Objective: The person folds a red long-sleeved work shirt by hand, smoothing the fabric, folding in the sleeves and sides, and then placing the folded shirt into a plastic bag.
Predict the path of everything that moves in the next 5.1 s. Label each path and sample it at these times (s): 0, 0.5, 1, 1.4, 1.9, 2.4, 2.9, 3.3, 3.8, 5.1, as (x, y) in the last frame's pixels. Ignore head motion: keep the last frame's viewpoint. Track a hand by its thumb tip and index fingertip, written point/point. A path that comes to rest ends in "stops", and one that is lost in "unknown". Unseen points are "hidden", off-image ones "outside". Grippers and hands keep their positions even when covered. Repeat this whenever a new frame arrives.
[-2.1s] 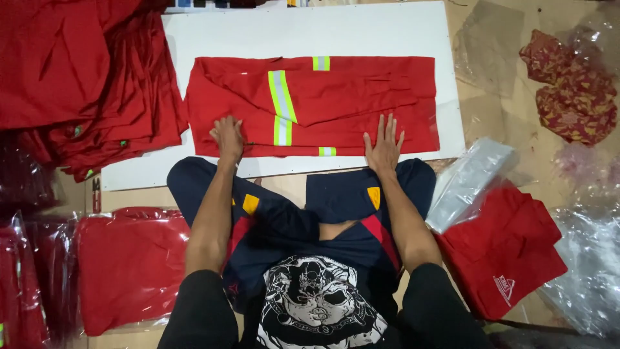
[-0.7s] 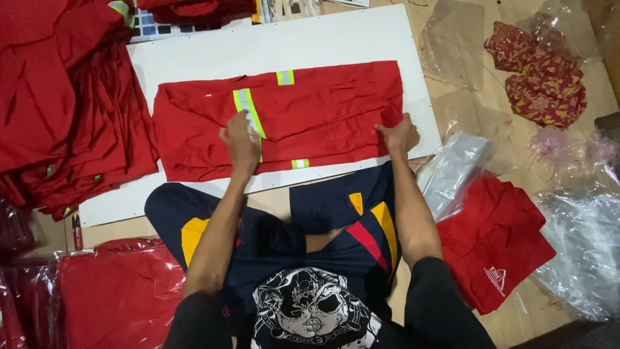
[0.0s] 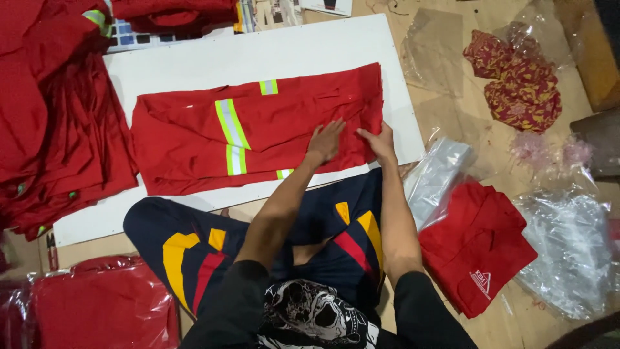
red work shirt with reflective stripes: (260, 131) (260, 135) (258, 137) (250, 135) (245, 137) (249, 134) (240, 133) (242, 132) (237, 131) (236, 132)
left hand: (333, 144)/(345, 122) (338, 142)/(345, 126) (341, 138)/(345, 126) (316, 105)/(321, 101) (350, 91)/(342, 89) (335, 86)/(343, 83) (331, 102)/(332, 105) (324, 92)/(312, 88) (311, 103)/(295, 88) (331, 108)/(327, 90)
right hand: (352, 128)/(364, 118) (364, 111)/(379, 112) (357, 112)/(368, 99) (340, 117)/(341, 96) (346, 121)/(351, 101) (365, 129)/(378, 121) (348, 137)/(353, 111) (325, 155)/(326, 121) (328, 129)/(325, 117) (323, 131)/(332, 109)

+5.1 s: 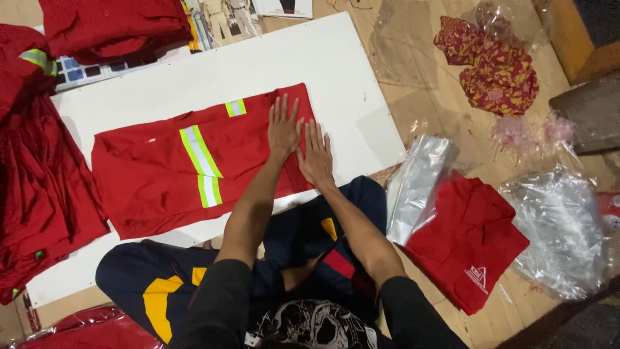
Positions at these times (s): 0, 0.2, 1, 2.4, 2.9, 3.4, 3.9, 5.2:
red work shirt with reflective stripes: (205, 160) (206, 160) (211, 158) (213, 161) (210, 161) (227, 157) (243, 159) (220, 167)
left hand: (304, 120)/(297, 100) (298, 110)/(290, 92) (280, 93)/(271, 99) (291, 134)/(287, 120) (278, 157)/(254, 134) (259, 155)/(240, 136) (287, 157)/(266, 139) (180, 151)/(176, 154)
right hand: (298, 147)/(305, 123) (297, 146)/(305, 124) (295, 142)/(307, 119) (302, 135)/(310, 119) (301, 136)/(308, 110) (317, 132)/(325, 103) (321, 117)/(314, 76) (213, 178)/(214, 164)

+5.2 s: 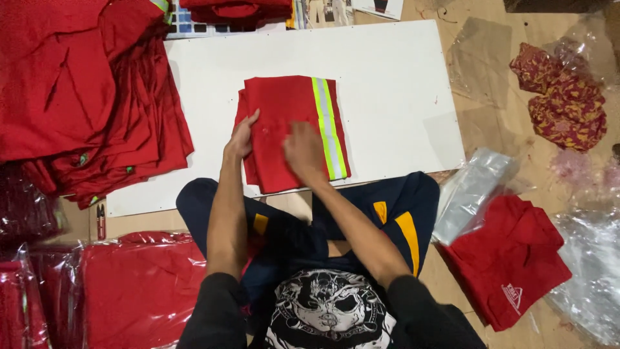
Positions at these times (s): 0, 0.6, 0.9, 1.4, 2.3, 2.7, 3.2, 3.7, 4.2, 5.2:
red work shirt with reflective stripes: (292, 131) (289, 129) (286, 126) (284, 127) (291, 131) (292, 130) (320, 93) (323, 99) (319, 114) (322, 114)
left hand: (261, 108)/(250, 114) (276, 132)/(259, 130) (262, 128)/(251, 122) (259, 124)/(241, 116) (258, 133)/(243, 121) (266, 126)/(225, 122) (279, 115)/(262, 117) (232, 117)/(259, 122) (286, 154)/(264, 149) (276, 125)/(269, 124)
right hand: (288, 137)/(291, 125) (311, 150)/(328, 132) (304, 152)/(323, 133) (310, 146)/(323, 146) (319, 156)/(340, 135) (317, 134)/(338, 133) (339, 93)/(344, 70) (310, 155)/(298, 144) (348, 149)/(370, 140) (364, 126)/(370, 125)

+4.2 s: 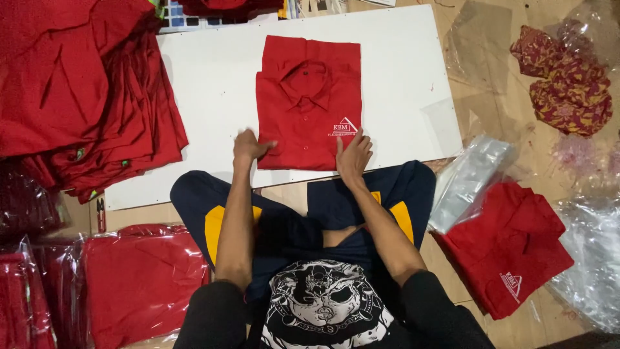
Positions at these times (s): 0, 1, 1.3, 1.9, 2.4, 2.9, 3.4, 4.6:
red work shirt with reflective stripes: (309, 104) (312, 103) (311, 105) (311, 107) (296, 109) (313, 107) stops
left hand: (278, 145)/(256, 140) (266, 115)/(260, 115) (263, 118)/(255, 116) (278, 125)/(263, 109) (282, 126)/(254, 115) (296, 126)/(284, 97) (329, 154)/(336, 133) (281, 121)/(276, 128)
right hand: (339, 137)/(362, 128) (355, 114)/(361, 113) (356, 114)/(364, 115) (347, 127)/(362, 123) (297, 166)/(302, 185) (359, 134)/(362, 133) (354, 125)/(375, 125) (360, 103)/(380, 108)

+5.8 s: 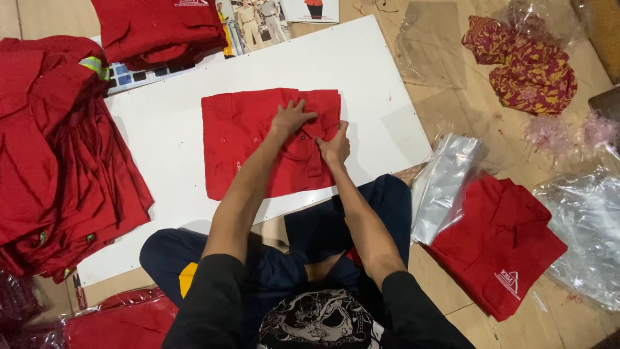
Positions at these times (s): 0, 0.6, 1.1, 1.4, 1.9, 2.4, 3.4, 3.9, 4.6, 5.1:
red work shirt with reflective stripes: (272, 142) (270, 143) (257, 142) (255, 139) (253, 140) (252, 141) (260, 140) stops
left hand: (291, 131)/(319, 115) (245, 128)/(259, 118) (240, 115)/(235, 111) (228, 111)/(223, 110) (181, 132)/(197, 91) (250, 172)/(246, 167) (304, 200)/(293, 183) (253, 203)/(231, 193) (232, 173)/(227, 175) (227, 173)/(224, 174)
right hand: (316, 140)/(335, 126) (304, 141)/(310, 118) (265, 146)/(280, 123) (271, 150)/(272, 131) (270, 156)/(268, 134) (270, 160)/(272, 139) (279, 138)/(292, 121) (315, 159)/(326, 153) (315, 144)/(321, 147) (313, 140)/(315, 143)

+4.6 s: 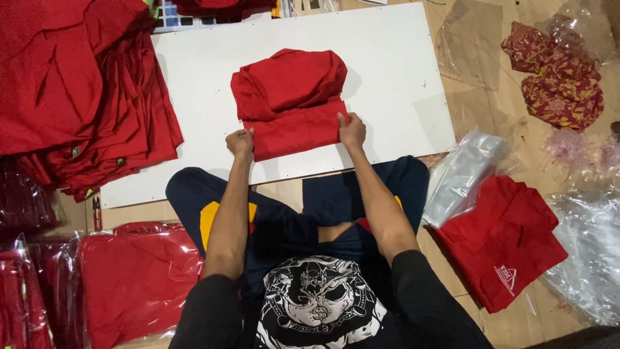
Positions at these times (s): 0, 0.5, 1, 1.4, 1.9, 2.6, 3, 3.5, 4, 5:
left hand: (253, 129)/(248, 130) (250, 127)/(246, 128) (245, 124)/(235, 119) (254, 126)/(248, 127) (253, 127)/(249, 125) (254, 127)/(251, 125) (255, 125)/(251, 122) (254, 126)/(251, 123) (254, 125)/(251, 122) (297, 119)/(298, 116)
right hand: (339, 113)/(344, 117) (339, 106)/(340, 110) (332, 114)/(335, 113) (335, 106)/(341, 106) (329, 105)/(332, 104) (329, 110)/(328, 97) (326, 111)/(328, 100) (330, 117)/(335, 105) (333, 111)/(332, 104) (315, 115)/(317, 114)

